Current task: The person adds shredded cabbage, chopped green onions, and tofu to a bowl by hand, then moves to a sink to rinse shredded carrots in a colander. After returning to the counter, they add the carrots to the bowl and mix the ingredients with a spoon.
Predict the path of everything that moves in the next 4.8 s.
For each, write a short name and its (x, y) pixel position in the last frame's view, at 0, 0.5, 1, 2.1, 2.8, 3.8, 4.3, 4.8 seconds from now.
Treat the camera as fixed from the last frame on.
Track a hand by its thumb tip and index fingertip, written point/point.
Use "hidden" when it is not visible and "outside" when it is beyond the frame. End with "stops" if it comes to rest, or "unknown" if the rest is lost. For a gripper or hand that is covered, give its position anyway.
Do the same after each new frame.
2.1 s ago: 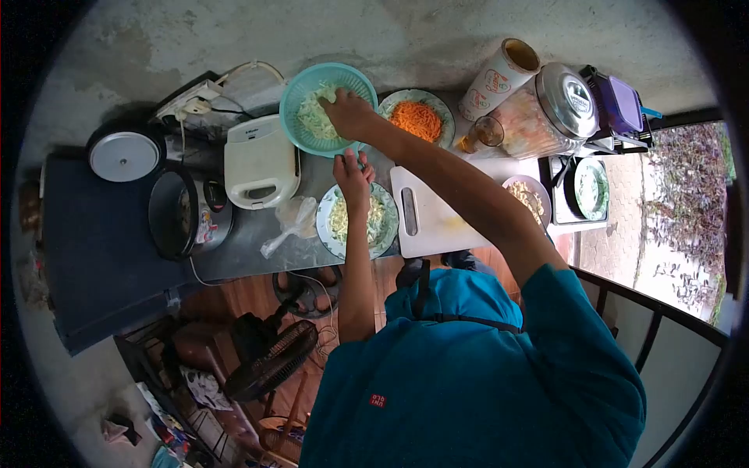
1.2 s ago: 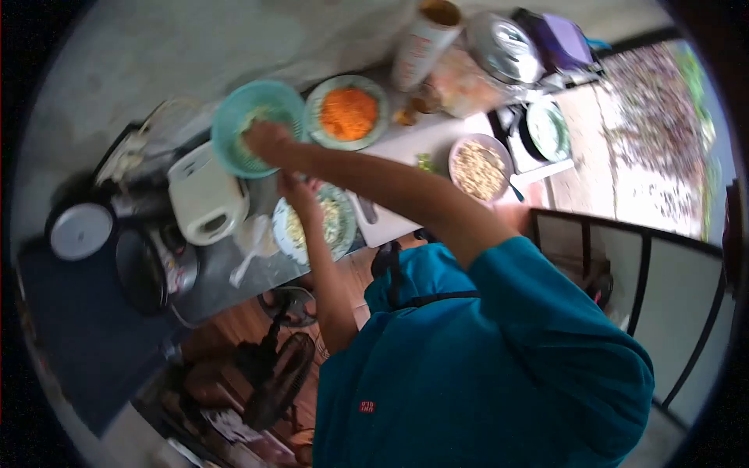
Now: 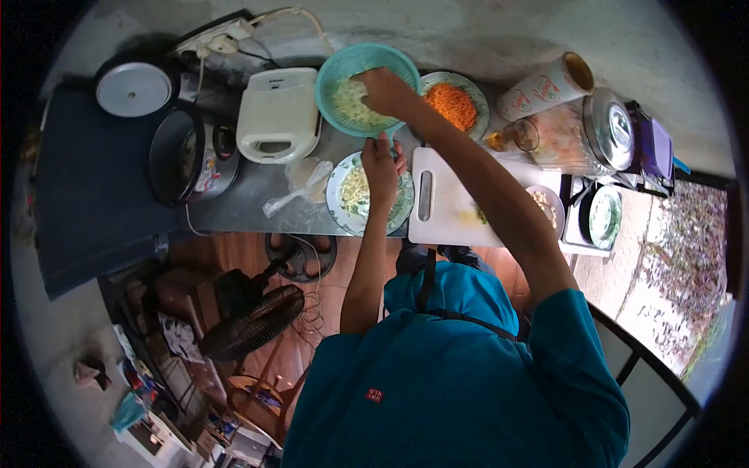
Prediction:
teal plastic colander: (367, 90) (370, 92) (375, 90) (379, 90) (386, 92) (392, 93) (385, 90) (374, 87)
handful of shredded cabbage: (353, 94) (353, 96) (374, 76) (549, 214) hidden hidden hidden hidden
handful of shredded cabbage: hidden hidden hidden hidden hidden (384, 96) (393, 84) (389, 76)
left hand: (382, 133)/(390, 143) (385, 137)/(393, 144) (391, 132)/(394, 142) (388, 129)/(396, 131) (394, 130)/(400, 135) (406, 137)/(411, 145) (396, 128)/(400, 140) (383, 121)/(390, 130)
right hand: (364, 94)/(354, 81) (360, 98)/(355, 86) (372, 82)/(372, 69) (548, 222)/(553, 215) (564, 212)/(562, 209) (391, 105)/(388, 94) (395, 88)/(401, 78) (388, 81)/(395, 73)

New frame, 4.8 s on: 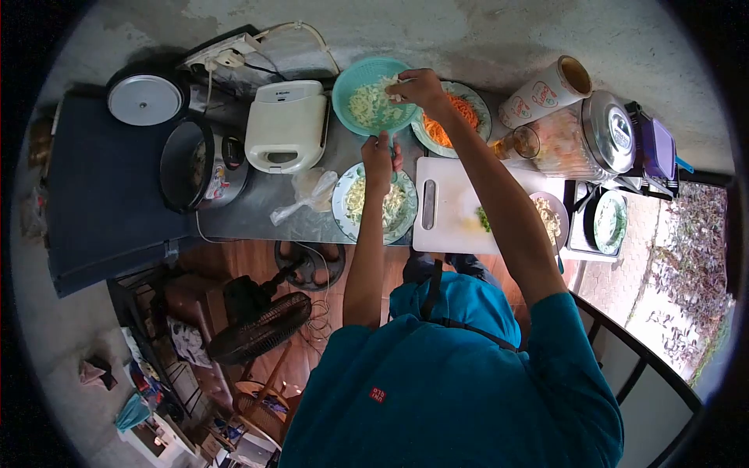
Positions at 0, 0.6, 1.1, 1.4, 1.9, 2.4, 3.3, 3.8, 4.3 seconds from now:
metal spoon: hidden hidden hidden hidden hidden hidden (568, 243) (567, 247) (546, 243)
handful of shredded cabbage: (390, 88) (543, 147) (548, 218) (548, 226) hidden hidden hidden hidden hidden
left hand: (385, 131)/(392, 140) (384, 127)/(378, 148) (376, 134)/(355, 133) (364, 138)/(352, 134) (503, 221)/(500, 213) (512, 249)/(507, 245) (515, 241)/(507, 222) stops
right hand: (388, 93)/(395, 85) (547, 158)/(541, 153) (550, 228)/(556, 224) (554, 230)/(551, 228) (562, 239)/(564, 223) (559, 237)/(560, 223) (571, 264)/(570, 260) (570, 264)/(568, 263) (546, 264)/(545, 262)

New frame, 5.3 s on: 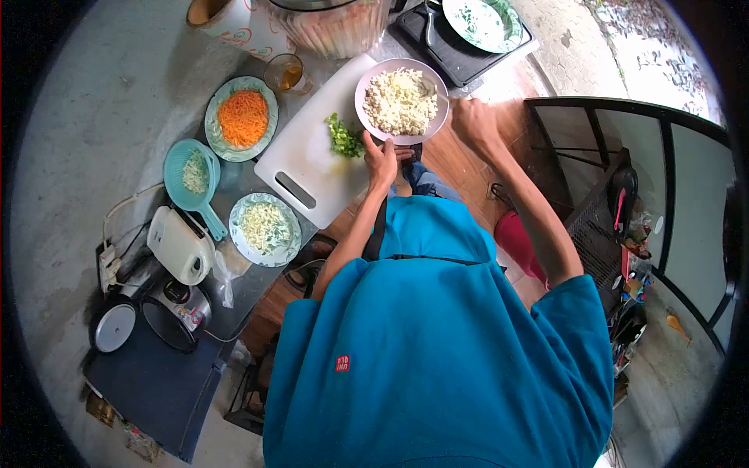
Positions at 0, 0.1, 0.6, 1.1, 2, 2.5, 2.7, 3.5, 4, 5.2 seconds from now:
metal spoon: (441, 97) (434, 93) (426, 77) (419, 83) (430, 94) (441, 101) (434, 99) (426, 102) (437, 99) (429, 99)
left hand: (391, 139)/(369, 128) (388, 138)/(368, 127) (388, 139)/(369, 128) (388, 139)/(372, 128) (389, 140)/(367, 130) (389, 140)/(368, 128) (387, 140)/(369, 127) (388, 140)/(371, 128) (384, 158)/(367, 144) (337, 208)/(331, 196)
right hand: (459, 109)/(458, 108) (451, 111)/(449, 105) (446, 92)/(450, 96) (446, 99)/(450, 100) (452, 109)/(455, 110) (460, 118)/(460, 115) (452, 116)/(454, 115) (451, 108)/(452, 109) (454, 107)/(449, 101) (424, 112)/(423, 98)

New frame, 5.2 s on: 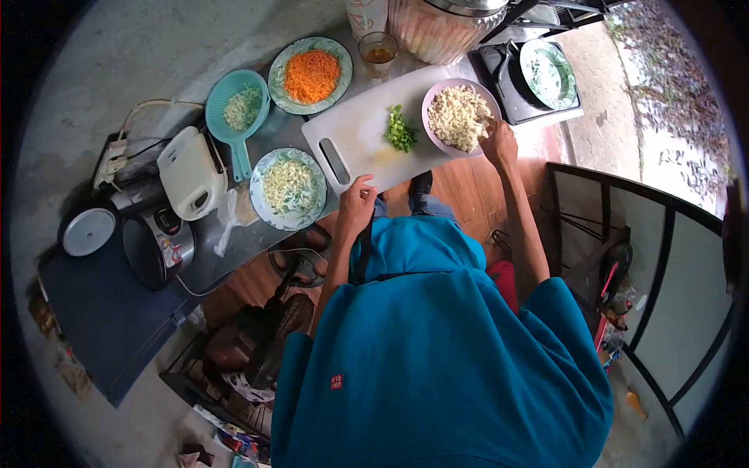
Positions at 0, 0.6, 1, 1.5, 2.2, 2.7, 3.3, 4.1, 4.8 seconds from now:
metal spoon: (488, 124) (489, 142) stops
chopped green onions: (399, 131) (398, 131) (397, 131) (397, 129) (392, 125) (393, 127) (387, 124) (457, 119) (460, 119)
left hand: (375, 189)/(372, 177) (353, 192)/(352, 179) (352, 190)/(352, 176) (358, 192)/(360, 179) (354, 195)/(354, 182) (354, 194)/(354, 182) (358, 192)/(358, 180) stops
right hand: (483, 132)/(484, 120) (387, 121)/(388, 103) (402, 150)/(410, 132) (380, 143)/(415, 122) (377, 139)/(407, 111) (382, 143)/(402, 116) (387, 133)/(392, 119) (467, 114)/(469, 109) (470, 112)/(474, 109)

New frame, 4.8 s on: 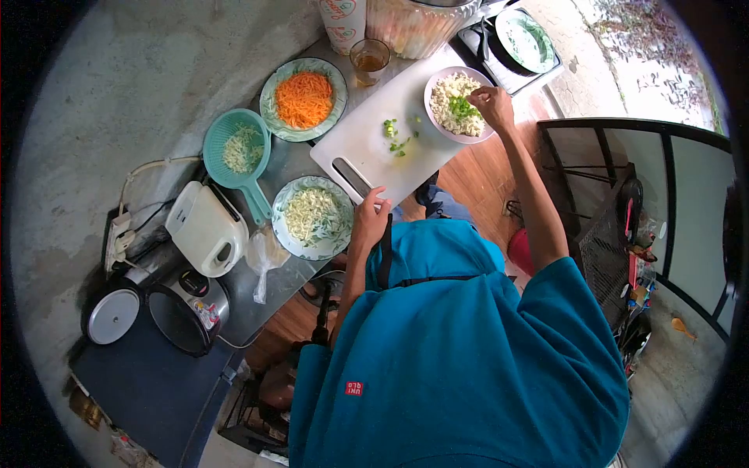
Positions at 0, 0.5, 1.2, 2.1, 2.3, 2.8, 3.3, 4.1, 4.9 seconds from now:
left hand: (389, 201)/(384, 190) (391, 198)/(385, 185) (396, 158)/(387, 121) (389, 143)/(386, 123) (390, 138)/(387, 122) (390, 158)/(383, 140) (401, 153)/(393, 143) (380, 151)/(379, 148) (448, 111)/(446, 106)
right hand: (470, 97)/(473, 93) (453, 125)/(447, 115) (409, 144)/(405, 127) (391, 145)/(396, 139) (399, 139)/(401, 132) (466, 106)/(468, 102) (399, 126)/(400, 107) (398, 134)/(399, 133) (479, 114)/(481, 109)

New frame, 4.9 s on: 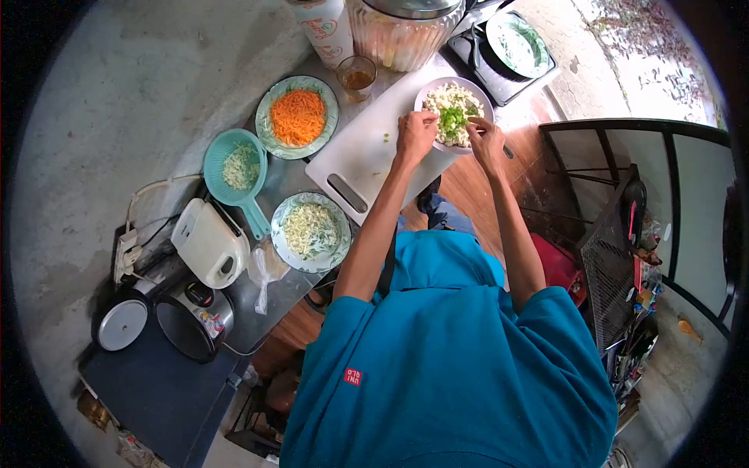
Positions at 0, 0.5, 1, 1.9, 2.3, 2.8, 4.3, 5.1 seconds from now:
teal plastic colander: (235, 167) (235, 167) (235, 167) (235, 167) (235, 167) (234, 167) (327, 132) (392, 115)
pinch of shredded cabbage: hidden hidden hidden hidden hidden hidden (314, 134) (454, 89)
left hand: (437, 124)/(436, 119) (374, 179)/(371, 173) (374, 175)/(373, 170) (339, 171)/(336, 162) (252, 224)/(231, 226) (259, 197)/(256, 202) (359, 195)/(358, 190) (405, 182)/(401, 179)
right hand: (469, 125)/(471, 119) (384, 150)/(376, 135) (394, 159)/(395, 159) (405, 165)/(405, 150) (395, 151)/(395, 144) (374, 153)/(373, 146) (317, 140)/(312, 126) (450, 93)/(447, 78)

